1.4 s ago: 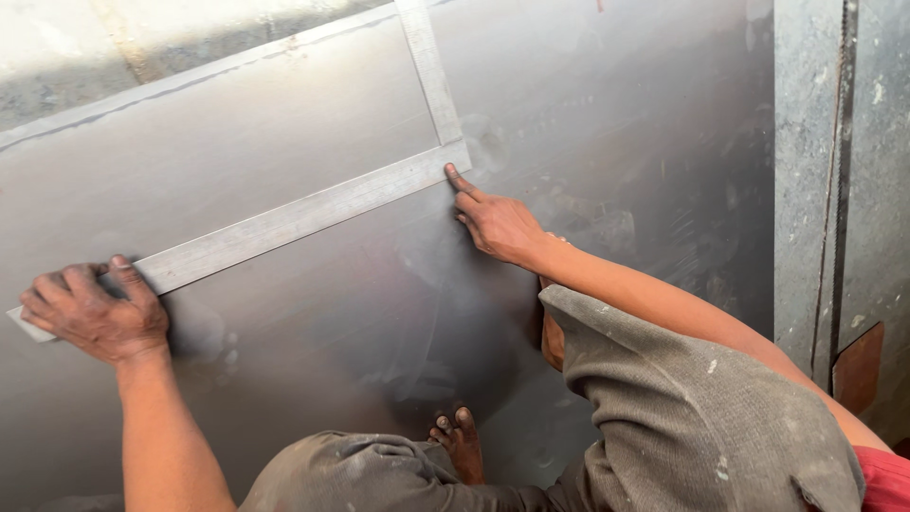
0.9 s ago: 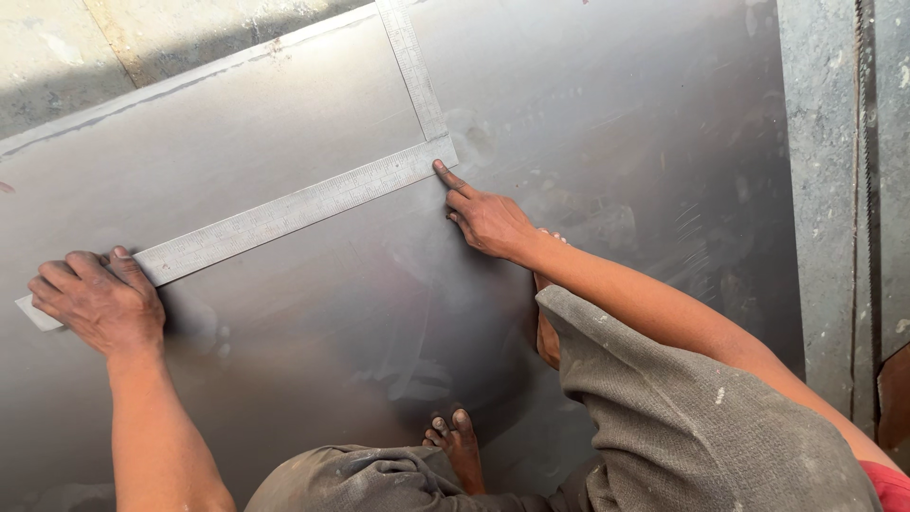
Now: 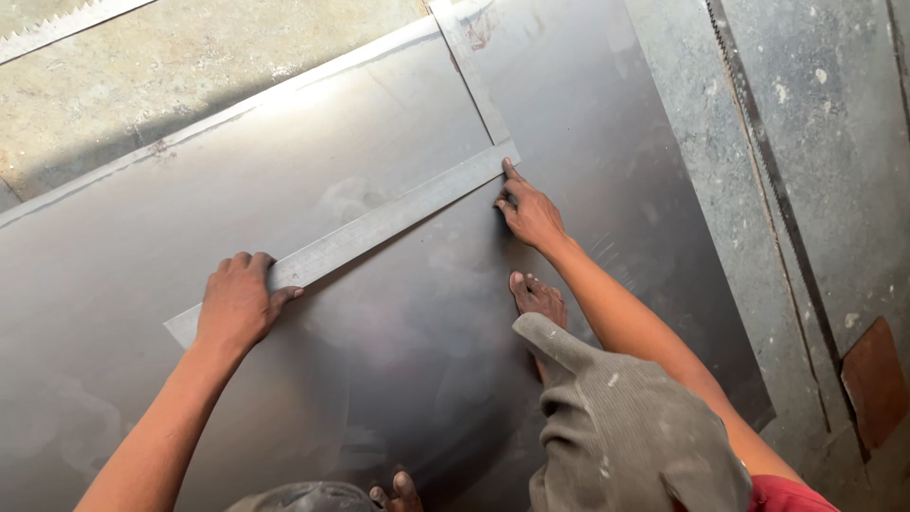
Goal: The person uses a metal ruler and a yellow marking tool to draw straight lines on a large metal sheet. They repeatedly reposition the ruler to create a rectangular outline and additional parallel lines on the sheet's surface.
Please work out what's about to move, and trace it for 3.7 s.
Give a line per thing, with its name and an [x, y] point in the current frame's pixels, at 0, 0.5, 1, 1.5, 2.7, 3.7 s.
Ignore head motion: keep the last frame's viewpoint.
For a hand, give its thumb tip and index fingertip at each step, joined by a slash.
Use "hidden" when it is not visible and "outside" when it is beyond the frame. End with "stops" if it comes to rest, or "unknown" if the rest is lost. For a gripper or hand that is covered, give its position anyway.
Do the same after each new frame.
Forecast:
L-shaped metal square ruler: [387, 222] [413, 201] [413, 209] [419, 206] [416, 218] [409, 224]
small yellow marking tool: hidden [527, 193] [534, 189] [544, 191] [542, 156] [547, 151]
left hand: [300, 290]/[268, 267] [312, 282]/[276, 259] [315, 287]/[280, 261] [320, 287]/[289, 258] [319, 288]/[283, 269] [313, 292]/[276, 278]
right hand: [500, 200]/[506, 199] [517, 195]/[521, 192] [524, 185]/[525, 184] [533, 194]/[535, 188] [552, 157]/[548, 158] [549, 155]/[547, 153]

